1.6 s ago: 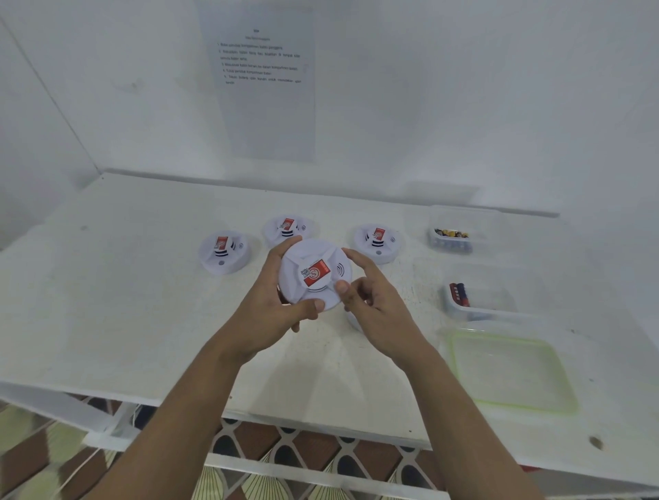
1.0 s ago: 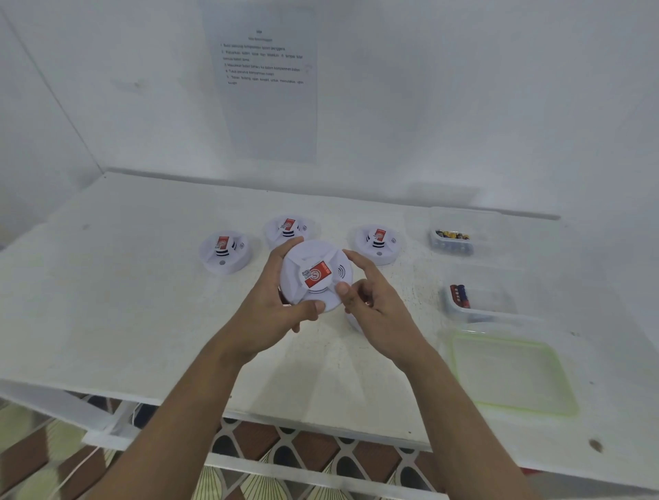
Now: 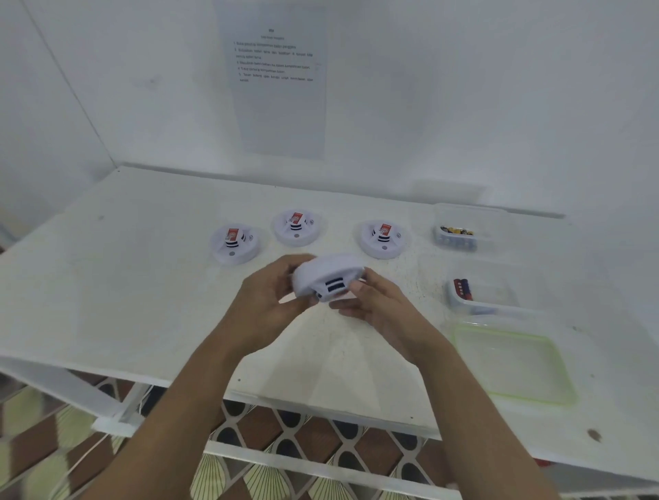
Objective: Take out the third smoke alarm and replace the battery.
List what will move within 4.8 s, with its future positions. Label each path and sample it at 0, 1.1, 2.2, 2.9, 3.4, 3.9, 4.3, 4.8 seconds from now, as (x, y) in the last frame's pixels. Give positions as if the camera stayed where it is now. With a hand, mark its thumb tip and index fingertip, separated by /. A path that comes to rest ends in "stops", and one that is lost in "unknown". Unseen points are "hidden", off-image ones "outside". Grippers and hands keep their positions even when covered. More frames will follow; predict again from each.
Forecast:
white round smoke alarm: (328, 277) (342, 301) (331, 314) (331, 314) (334, 297) (343, 294) (348, 301) (346, 308)
white plastic mounting plate: hidden (331, 301) (319, 314) (318, 314) (288, 295) (271, 294) (249, 313) (249, 313)
red and black battery: hidden hidden hidden hidden (320, 300) (331, 292) (333, 300) (329, 314)
red and orange battery: hidden hidden hidden hidden (313, 302) (323, 291) (326, 303) (322, 320)
left hand: (317, 298)/(318, 258) (331, 318)/(329, 276) (315, 329)/(315, 292) (325, 323)/(318, 286) (302, 304)/(288, 282) (288, 283)/(290, 272) (325, 287)/(336, 282) (334, 289)/(327, 293)
right hand: (344, 280)/(337, 268) (335, 337)/(337, 268) (324, 349)/(325, 281) (325, 350)/(326, 282) (329, 333)/(336, 269) (335, 334)/(350, 268) (339, 341)/(350, 273) (336, 348)/(345, 277)

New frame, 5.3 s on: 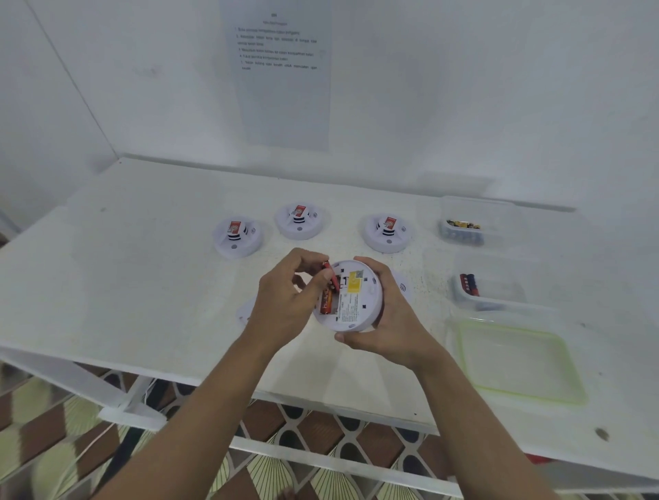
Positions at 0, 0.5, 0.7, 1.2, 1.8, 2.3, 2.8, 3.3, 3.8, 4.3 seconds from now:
white round smoke alarm: (350, 296) (360, 298) (361, 298) (357, 287) (345, 298) (355, 287) (355, 281) (348, 282) (344, 288) (356, 286)
white plastic mounting plate: (246, 311) (246, 311) (246, 311) (246, 311) hidden hidden hidden hidden hidden (271, 307)
red and black battery: (333, 276) (344, 299) (345, 298) (340, 287) (329, 298) (339, 288) (340, 280) (334, 280) (329, 287) (343, 283)
red and orange battery: (326, 301) (334, 309) (335, 310) (332, 292) (321, 302) (329, 293) (327, 293) (323, 282) (320, 289) (335, 283)
left hand: (328, 268)/(327, 262) (335, 287)/(342, 282) (336, 291)/(344, 282) (330, 290)/(340, 267) (317, 315)/(323, 296) (323, 308)/(327, 282) (325, 307)/(327, 288) (324, 299)/(328, 277) (320, 301)/(327, 283) (292, 322)/(277, 283)
right hand: (341, 336)/(354, 267) (350, 338)/(361, 270) (352, 340)/(362, 271) (347, 330)/(355, 259) (341, 340)/(346, 268) (346, 328)/(355, 259) (346, 320)/(357, 247) (341, 323)/(348, 253) (333, 328)/(344, 259) (344, 322)/(358, 263)

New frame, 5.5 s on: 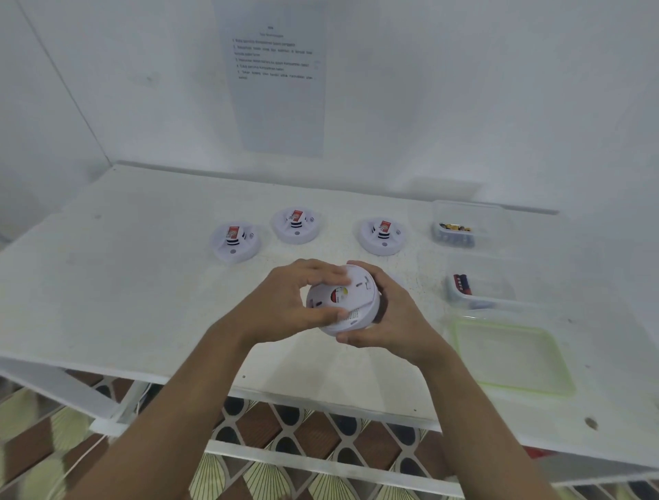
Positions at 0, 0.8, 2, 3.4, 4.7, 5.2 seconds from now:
white round smoke alarm: (352, 299) (354, 303) (318, 274) (312, 279) (253, 286) (270, 273)
left hand: (345, 314)/(351, 280) (338, 316)/(347, 285) (327, 298)/(313, 243) (321, 301)/(307, 250) (245, 302)/(233, 257) (267, 285)/(253, 244)
right hand: (340, 336)/(347, 269) (345, 326)/(338, 276) (343, 282)/(343, 252) (338, 286)/(339, 255) (267, 287)/(269, 262) (284, 272)/(285, 251)

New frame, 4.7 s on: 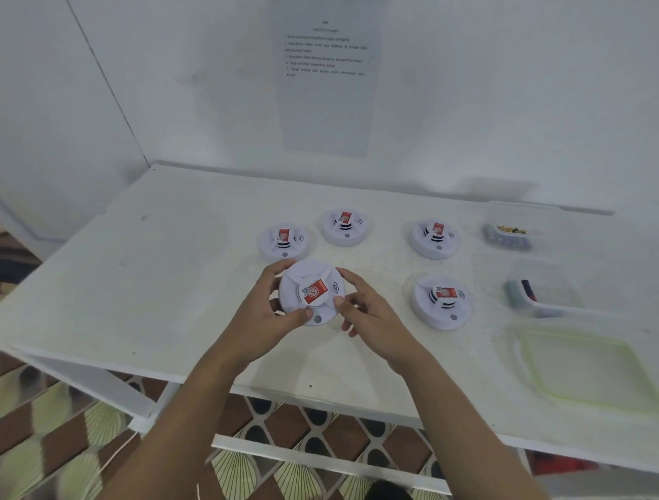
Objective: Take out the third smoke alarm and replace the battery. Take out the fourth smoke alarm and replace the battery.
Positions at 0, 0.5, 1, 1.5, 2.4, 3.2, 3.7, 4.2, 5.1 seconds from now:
white round smoke alarm: (312, 292) (328, 275) (332, 267) (340, 273) (344, 280) stops
white round smoke alarm: (345, 226) (345, 226) (345, 226) (345, 226) (345, 226) (340, 224) (349, 221) (354, 264) (519, 350)
white plastic mounting plate: hidden hidden hidden hidden hidden hidden hidden (345, 264) (472, 339)
left hand: (314, 310)/(299, 263) (331, 292)/(315, 249) (335, 282)/(312, 248) (342, 284)/(320, 252) (340, 287)/(322, 264) (270, 279)/(251, 272) (271, 275)/(252, 264) (322, 264)/(325, 256) (499, 372)/(515, 314)
right hand: (334, 294)/(333, 268) (348, 278)/(346, 255) (347, 273)/(348, 244) (353, 279)/(352, 255) (352, 283)/(355, 265) (331, 242)/(345, 210) (329, 241)/(356, 198) (346, 286)/(364, 244) (524, 373)/(488, 308)

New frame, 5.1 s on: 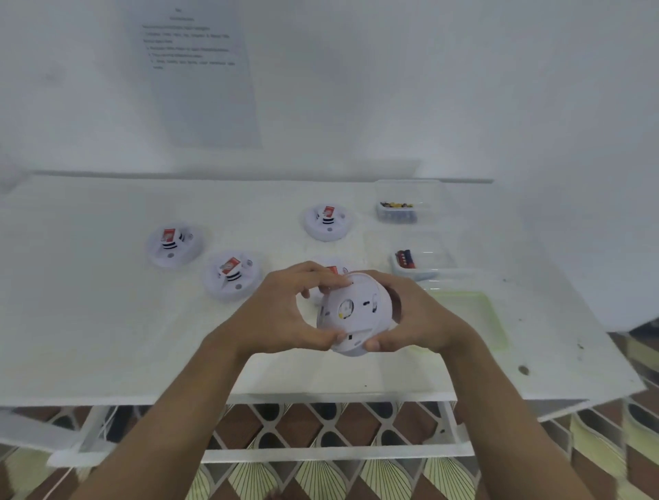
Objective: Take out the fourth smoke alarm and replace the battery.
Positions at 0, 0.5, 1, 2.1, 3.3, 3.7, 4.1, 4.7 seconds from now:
white round smoke alarm: (359, 313) (389, 326) (393, 351) (446, 351) (502, 356) (508, 341) (505, 275) (499, 231)
white plastic mounting plate: (352, 311) (333, 313) (327, 343) (313, 341) (313, 341) (313, 341) (313, 341) hidden
red and black battery: hidden (387, 324) (395, 346) (437, 339) (481, 354) (490, 339) (439, 244) (435, 217)
blue and red battery: hidden (396, 325) (405, 347) (426, 328) hidden hidden (482, 264) (481, 220)
left hand: (341, 337)/(353, 281) (339, 342)/(332, 305) (338, 325)/(340, 327) (424, 332)/(412, 303) (485, 317)/(487, 325) (490, 311)/(474, 314) (429, 230)/(423, 229) (432, 201)/(432, 198)
right hand: (360, 334)/(343, 279) (386, 364)/(382, 294) (393, 388)/(386, 310) (455, 307)/(438, 311) (486, 400)/(489, 309) (493, 384)/(499, 300) (485, 311)/(512, 245) (480, 261)/(510, 211)

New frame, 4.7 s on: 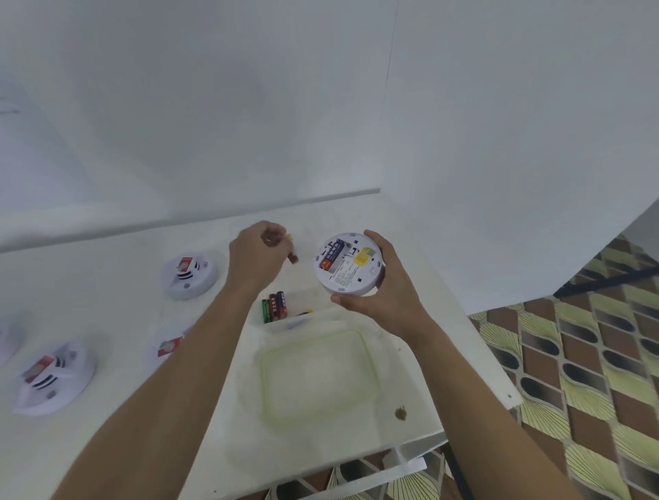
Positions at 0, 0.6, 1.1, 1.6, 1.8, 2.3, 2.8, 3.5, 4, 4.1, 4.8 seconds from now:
white round smoke alarm: (348, 264) (338, 231) (338, 229) (349, 233) (354, 239) (367, 236) (362, 222) (356, 220) (347, 221) (346, 221) (342, 238)
red and black battery: (291, 255) (295, 237) stops
blue and red battery: (332, 254) (324, 222) (323, 222) (332, 230) (337, 238) (344, 238) (299, 211) (300, 239) (306, 229) stops
left hand: (285, 237)/(285, 233) (301, 233)/(293, 228) (295, 202)/(305, 200) (320, 243)/(329, 233) (327, 250)/(335, 234) (350, 244)/(352, 230) (294, 203)/(306, 207) (307, 234)/(300, 227) (311, 215)/(305, 212) (309, 222)/(300, 221) (288, 310)/(283, 297)
right hand: (336, 301)/(363, 237) (326, 263)/(352, 211) (326, 259)/(348, 208) (344, 265)/(349, 209) (352, 270)/(352, 214) (365, 268)/(365, 214) (358, 253)/(366, 201) (352, 248)/(362, 200) (339, 250)/(357, 201) (337, 251)/(357, 200) (333, 268)/(354, 213)

